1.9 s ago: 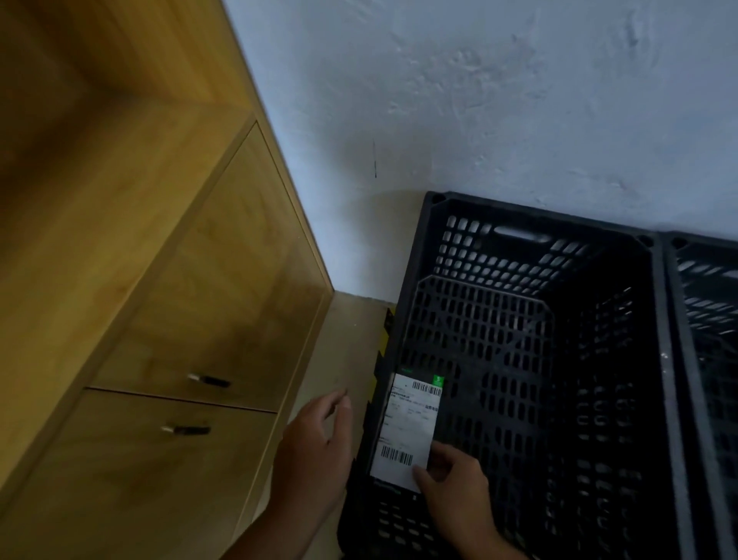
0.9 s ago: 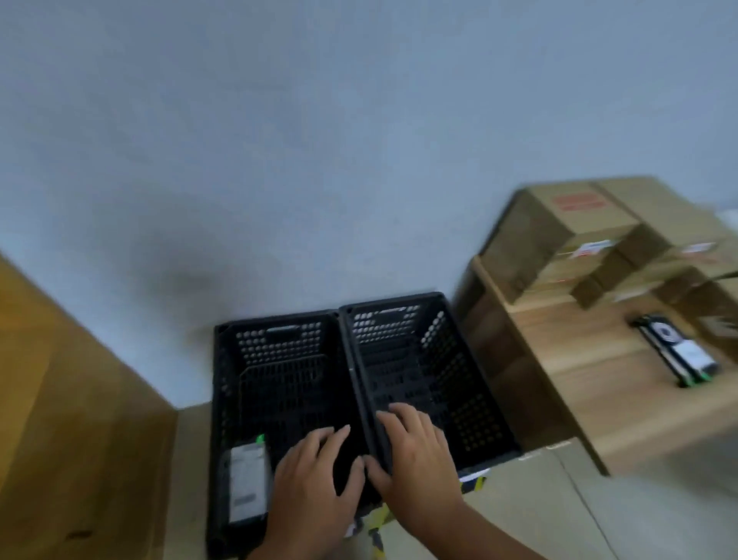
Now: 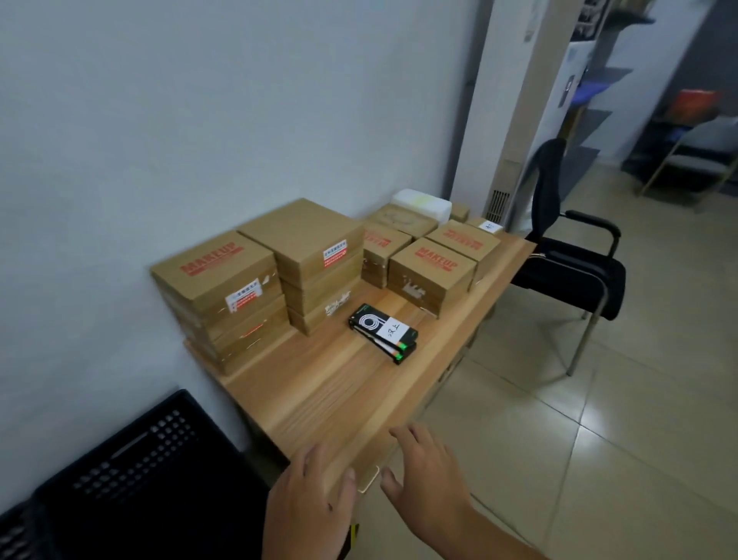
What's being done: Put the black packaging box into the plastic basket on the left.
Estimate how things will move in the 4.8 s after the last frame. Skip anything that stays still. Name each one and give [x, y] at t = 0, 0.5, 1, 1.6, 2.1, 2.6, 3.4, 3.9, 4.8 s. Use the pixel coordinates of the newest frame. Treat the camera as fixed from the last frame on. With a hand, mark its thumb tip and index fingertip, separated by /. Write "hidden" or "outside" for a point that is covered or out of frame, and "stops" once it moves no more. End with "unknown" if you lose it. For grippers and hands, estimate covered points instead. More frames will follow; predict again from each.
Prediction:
slim black packaging box with white label: [385, 329] [385, 329] [385, 329] [379, 326] [378, 296] [376, 298] [367, 307] [349, 338] outside
left hand: [354, 456]/[334, 424] [392, 358]/[374, 337] [378, 322]/[358, 314] [378, 332]/[356, 332] [373, 308]/[367, 312] [373, 300]/[369, 300] [364, 319]/[353, 314] [348, 345]/[334, 341] outside
right hand: [384, 459]/[388, 420] [415, 358]/[417, 334] [394, 320]/[392, 303] [385, 342]/[380, 314] [386, 305]/[380, 288] [386, 297]/[377, 287] [382, 307]/[375, 290] [364, 339]/[353, 330] outside

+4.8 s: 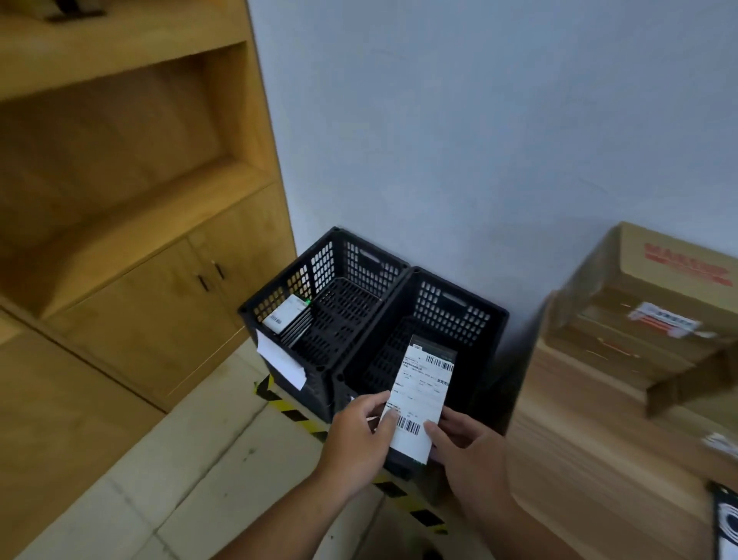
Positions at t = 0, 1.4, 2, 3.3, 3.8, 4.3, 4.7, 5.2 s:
slim black packaging box with white label: [419, 400] [272, 273] [274, 281] [283, 310] stops
left hand: [390, 406]/[393, 388] [244, 265]/[252, 257] [250, 266]/[256, 262] [256, 264]/[264, 258] [291, 255]/[304, 252] [392, 365]/[409, 361] [569, 526]/[591, 521] outside
right hand: [424, 429]/[428, 408] [269, 279]/[282, 276] [273, 286]/[280, 281] [281, 278]/[294, 276] [298, 256]/[319, 257] [407, 377]/[431, 381] outside outside

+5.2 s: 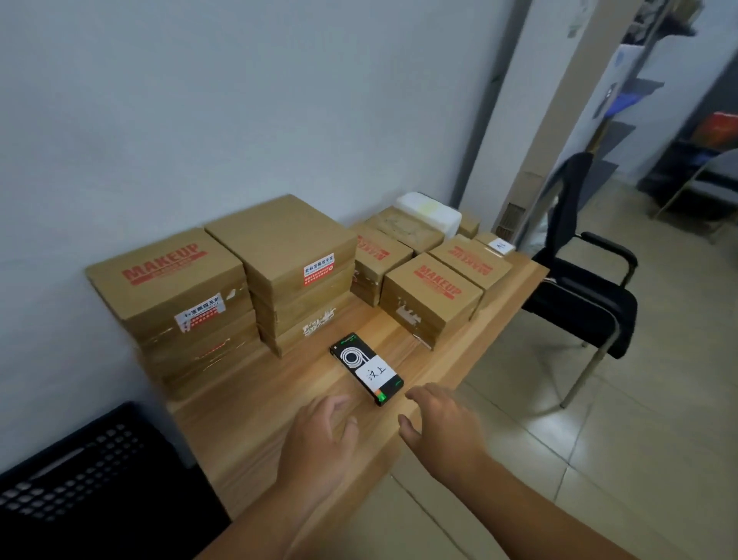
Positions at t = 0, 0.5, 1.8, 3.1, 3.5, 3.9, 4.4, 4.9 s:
slim black packaging box with white label: [367, 368] [366, 367] [363, 328] [344, 365] [315, 394] [267, 452] outside outside
left hand: [353, 414]/[353, 393] [350, 372]/[342, 358] [347, 336]/[345, 336] [346, 353]/[339, 339] [319, 397]/[313, 377] [262, 480]/[250, 457] outside outside
right hand: [398, 406]/[401, 386] [376, 362]/[380, 341] [373, 337]/[374, 304] [374, 356]/[365, 342] [349, 385]/[335, 376] [303, 453]/[289, 440] outside outside

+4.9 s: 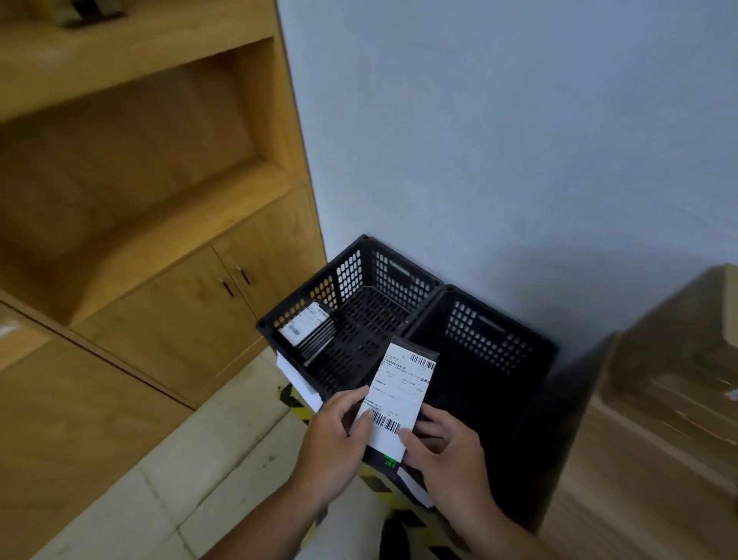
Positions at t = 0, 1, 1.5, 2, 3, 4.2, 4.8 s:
slim black packaging box with white label: [395, 402] [305, 311] [293, 288] [298, 294] [305, 323] [315, 313] [315, 313]
left hand: [367, 407]/[370, 384] [264, 288]/[274, 278] [256, 267]/[266, 258] [270, 273]/[277, 264] [281, 301]/[287, 290] [349, 355]/[381, 327] outside
right hand: [401, 435]/[412, 404] [281, 314]/[301, 301] [272, 288]/[288, 275] [279, 290]/[298, 281] [294, 331]/[309, 324] [366, 379]/[416, 382] outside

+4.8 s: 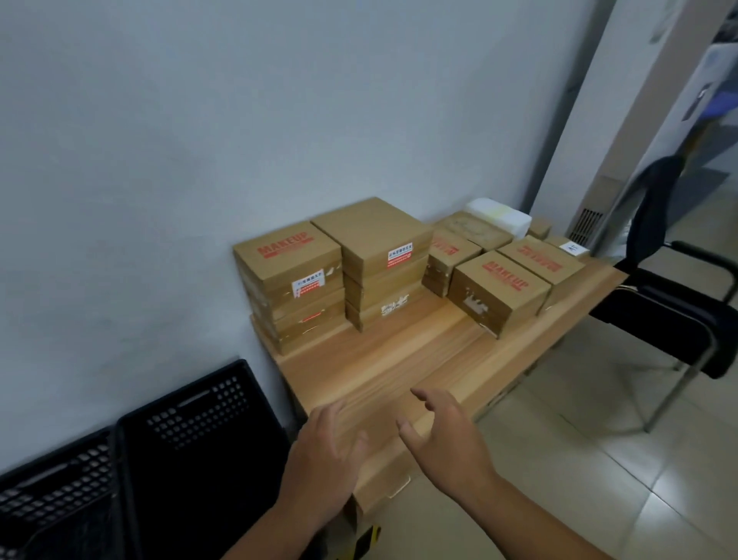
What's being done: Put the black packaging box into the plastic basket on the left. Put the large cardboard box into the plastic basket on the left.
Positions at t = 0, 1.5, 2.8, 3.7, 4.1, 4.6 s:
brown MAKEUP cardboard box: [289, 262] [291, 257] [284, 263] [288, 225] [301, 220] [298, 208]
left hand: [363, 426]/[344, 391] [280, 255]/[255, 260] [257, 272]/[256, 272] [260, 216]/[262, 217] [279, 214]/[245, 207] [281, 193]/[268, 201]
right hand: [397, 414]/[411, 381] [328, 275]/[331, 243] [312, 277]/[333, 242] [331, 217]/[334, 180] [340, 201]/[342, 173] [348, 165]/[338, 149]

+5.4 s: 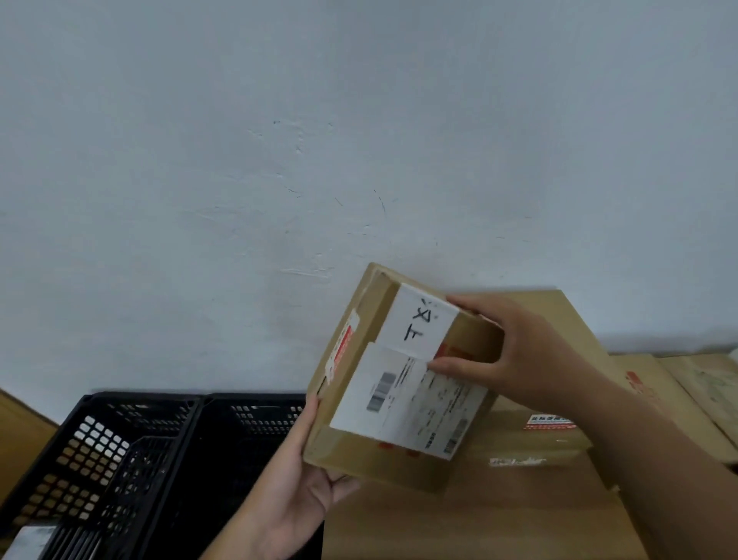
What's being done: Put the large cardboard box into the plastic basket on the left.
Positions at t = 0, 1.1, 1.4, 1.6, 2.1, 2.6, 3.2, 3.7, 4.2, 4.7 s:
brown MAKEUP cardboard box: [406, 378] [427, 332] [417, 366] [385, 351] [322, 398] [207, 515] outside outside outside outside
left hand: [317, 395]/[350, 397] [339, 357]/[271, 266] [342, 337]/[335, 275] [284, 345]/[289, 318] [233, 404]/[241, 381] [77, 524]/[111, 502] outside outside outside outside
right hand: [437, 375]/[440, 297] [497, 369]/[489, 326] [479, 389]/[474, 340] [484, 371]/[498, 309] [371, 435]/[410, 377] outside/[339, 477] outside outside [11, 542]/[73, 501] outside/[116, 539]

